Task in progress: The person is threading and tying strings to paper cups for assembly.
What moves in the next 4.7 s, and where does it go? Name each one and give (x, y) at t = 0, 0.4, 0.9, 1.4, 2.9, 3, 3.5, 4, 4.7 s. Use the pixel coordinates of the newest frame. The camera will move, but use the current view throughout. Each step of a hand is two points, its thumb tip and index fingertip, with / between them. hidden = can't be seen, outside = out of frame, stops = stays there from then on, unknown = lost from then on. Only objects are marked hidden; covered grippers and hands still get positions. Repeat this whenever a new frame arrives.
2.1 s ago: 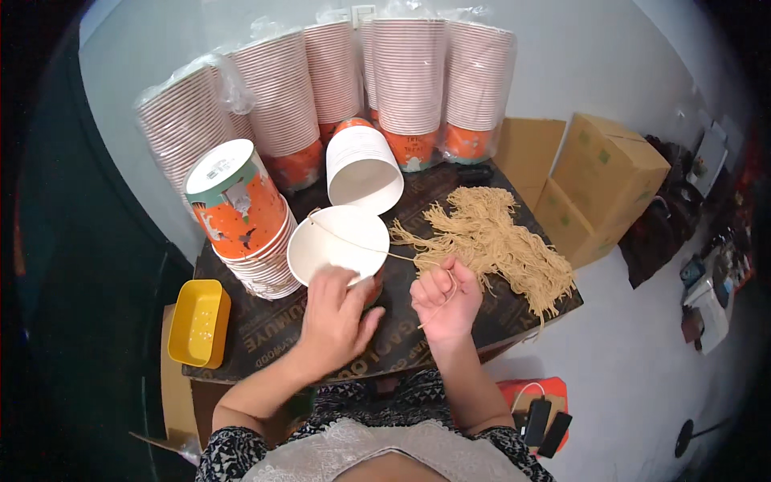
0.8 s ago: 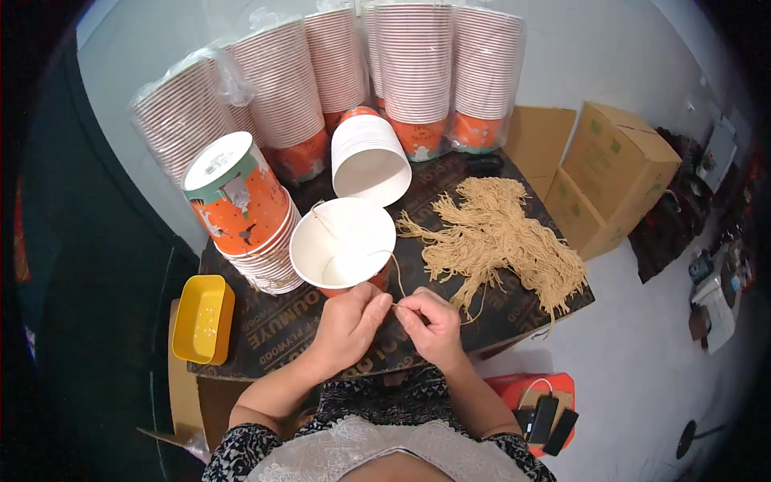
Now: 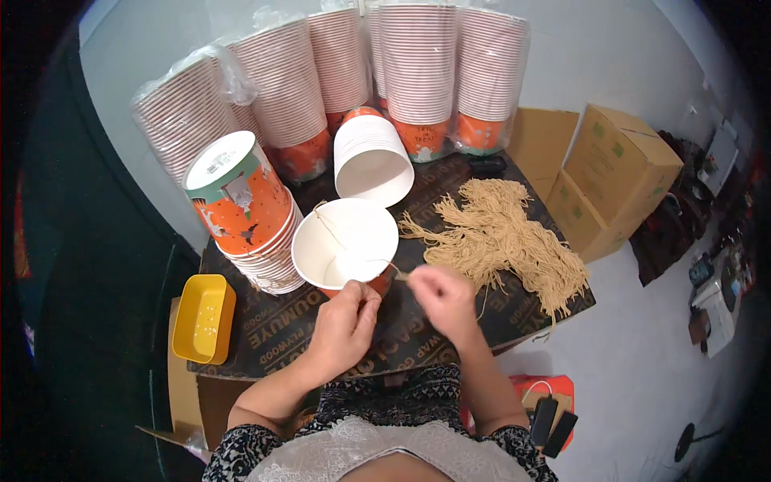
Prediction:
tan twine string: (387, 261) (397, 238) (393, 239) (392, 240) (385, 260) (388, 265) (387, 273) (385, 267) (376, 269)
left hand: (377, 303)/(372, 303) (341, 276)/(336, 278) (353, 266)/(362, 256) (373, 278)/(386, 268) (385, 274)/(383, 277) (386, 274)/(381, 277) (386, 273)/(380, 271) (382, 279)/(375, 272) (376, 272)/(367, 270)
right hand: (413, 278)/(414, 275) (397, 285)/(400, 281) (389, 286)/(392, 282) (387, 284)/(388, 278) (397, 255)/(392, 239) (403, 260)/(400, 250) (394, 278)/(396, 275) (394, 271)/(390, 264) (392, 279)/(394, 275)

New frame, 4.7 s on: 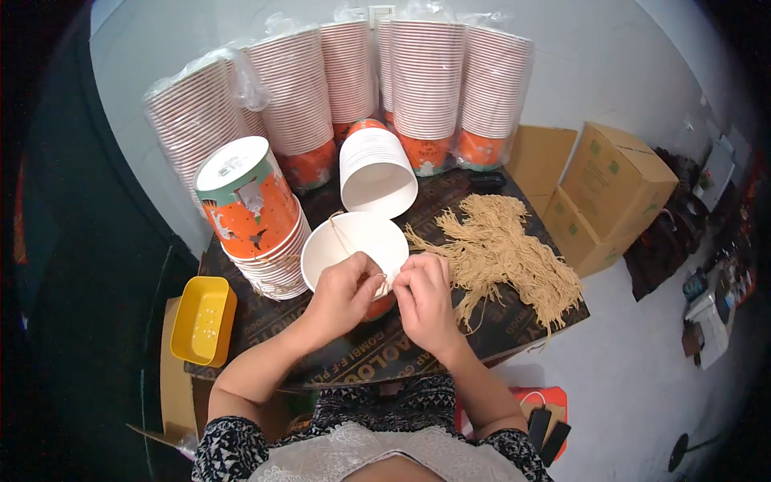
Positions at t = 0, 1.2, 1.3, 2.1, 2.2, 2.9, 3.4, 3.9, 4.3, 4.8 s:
orange printed paper cup: (355, 255) (361, 257) (363, 257) (371, 262) (371, 262) (371, 262) (381, 269) (375, 270) (278, 335) (131, 175)
tan twine string: (381, 278) (373, 270) (373, 265) (382, 262) (383, 262) (386, 261) (419, 258) (400, 278) (333, 381) hidden
left hand: (380, 281)/(372, 279) (374, 284)/(368, 282) (371, 281)/(365, 280) (383, 304)/(383, 298) (385, 301)/(384, 295) (387, 304)/(384, 300) (375, 310)/(374, 310) (328, 277)/(317, 291) (216, 314)/(210, 328) (177, 160)/(174, 162)
right hand: (395, 288)/(398, 284) (391, 298)/(393, 292) (393, 300)/(395, 295) (396, 304)/(400, 299) (396, 307)/(399, 301) (401, 302)/(404, 297) (431, 291)/(435, 293) (389, 339)/(393, 337) (429, 334)/(425, 317) (433, 329)/(425, 327)

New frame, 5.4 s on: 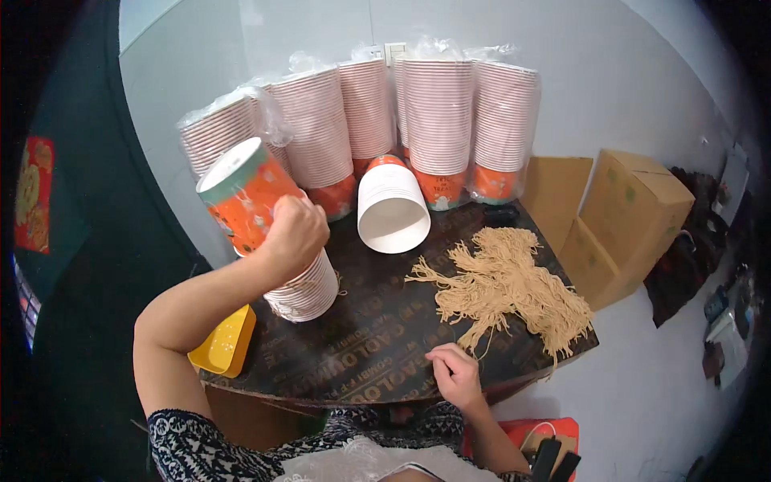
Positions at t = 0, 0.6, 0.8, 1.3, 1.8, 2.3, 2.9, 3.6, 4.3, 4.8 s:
orange printed paper cup: (251, 196) (268, 216) stops
orange printed paper cup: (394, 224) (397, 223) (398, 224) (393, 228) (396, 235) (405, 256) (396, 311) (388, 319) (360, 313) (370, 309)
left hand: (308, 228)/(302, 226) (388, 203)/(390, 196) (388, 200)/(390, 196) (377, 204)/(377, 202) (376, 220)/(390, 203) (369, 260)/(364, 222) (375, 320)/(381, 300) (392, 347)/(395, 329) (358, 348)/(357, 342) (366, 359)/(366, 348)
right hand: (437, 359)/(431, 356) (435, 359)/(430, 357) (437, 360)/(431, 358) (434, 360)/(430, 357) (435, 358)/(430, 355) (434, 358)/(429, 354) (410, 350)/(410, 342) (419, 352)/(413, 344) (465, 350)/(466, 345) (453, 377)/(457, 376)

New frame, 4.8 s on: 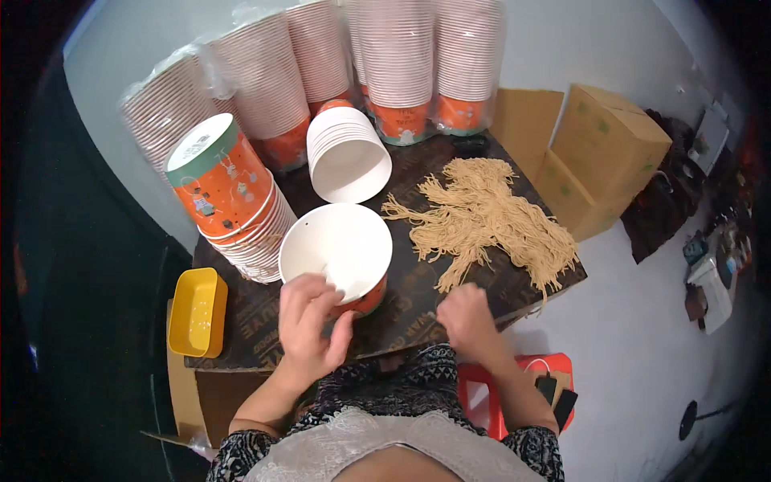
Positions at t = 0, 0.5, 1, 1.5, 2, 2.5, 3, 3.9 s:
orange printed paper cup: (339, 257) (336, 259) (336, 259) (336, 259) (336, 259) (336, 259) (336, 250) (319, 252)
tan twine string: (443, 316) (388, 350) (398, 342) (432, 329) (428, 315) (393, 304) (375, 297) (374, 291)
left hand: (342, 312)/(338, 300) (378, 338)/(366, 354) (374, 334)/(372, 354) (371, 342)/(366, 343) (331, 327)/(329, 328) (320, 308)/(316, 312) (347, 286)/(368, 259) (367, 276)/(361, 286)
right hand: (438, 320)/(442, 317) (395, 351)/(402, 346) (391, 350)/(397, 345) (380, 348)/(386, 344) (386, 317)/(393, 319) (381, 304)/(390, 306) (372, 297)/(380, 298) (386, 299)/(381, 297)

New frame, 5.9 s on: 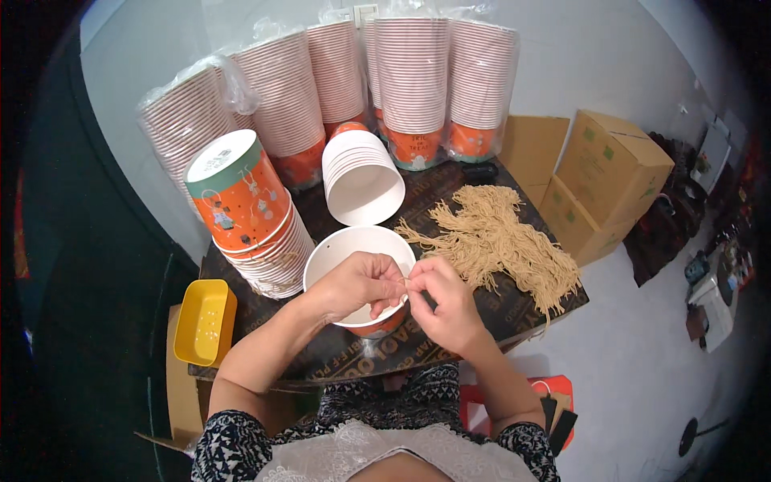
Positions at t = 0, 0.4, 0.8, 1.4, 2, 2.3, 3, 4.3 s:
tan twine string: (407, 286) (406, 296) (404, 292) (401, 291) (403, 302) (395, 300) (404, 294) (410, 308)
left hand: (403, 292)/(399, 294) (399, 301)/(396, 295) (400, 299)/(397, 291) (394, 302)/(388, 292) (386, 285)/(381, 286) (380, 288)/(378, 284) (397, 302)/(392, 296) (392, 305)/(385, 303)
right hand: (410, 293)/(415, 289) (412, 300)/(411, 293) (413, 290)/(410, 286) (404, 299)/(401, 291) (410, 318)/(409, 314) (406, 307)/(409, 302) (404, 299)/(404, 296) (424, 316)/(429, 300)

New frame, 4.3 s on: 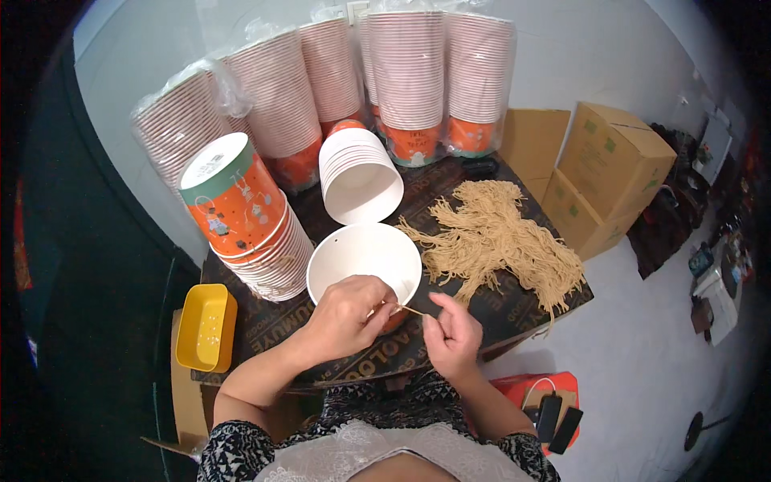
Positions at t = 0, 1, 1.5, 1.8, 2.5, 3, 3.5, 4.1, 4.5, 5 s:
orange printed paper cup: (365, 268) (370, 306) (359, 288) (345, 270) (350, 276) (350, 276) (350, 276) (350, 276) (350, 276) (350, 268)
tan twine string: (411, 310) (422, 292) (400, 252) (398, 271) (416, 269) (407, 275) (407, 277) (407, 269) stops
left hand: (392, 307)/(384, 305) (304, 315)/(329, 303) (346, 341)/(350, 332) (375, 321)/(376, 304) (392, 354)/(391, 351) (377, 370)/(367, 365) (357, 349)/(355, 346) (336, 342)/(336, 341) (333, 329)/(332, 325) (363, 314)/(378, 304)
right hand: (426, 317)/(430, 301) (419, 280)/(419, 288) (424, 259)/(412, 250) (445, 270)/(433, 286) (449, 269)/(445, 282) (381, 358)/(371, 338) (384, 349)/(388, 346) (375, 331)/(385, 337) (372, 327)/(382, 332) (373, 321)/(381, 325)

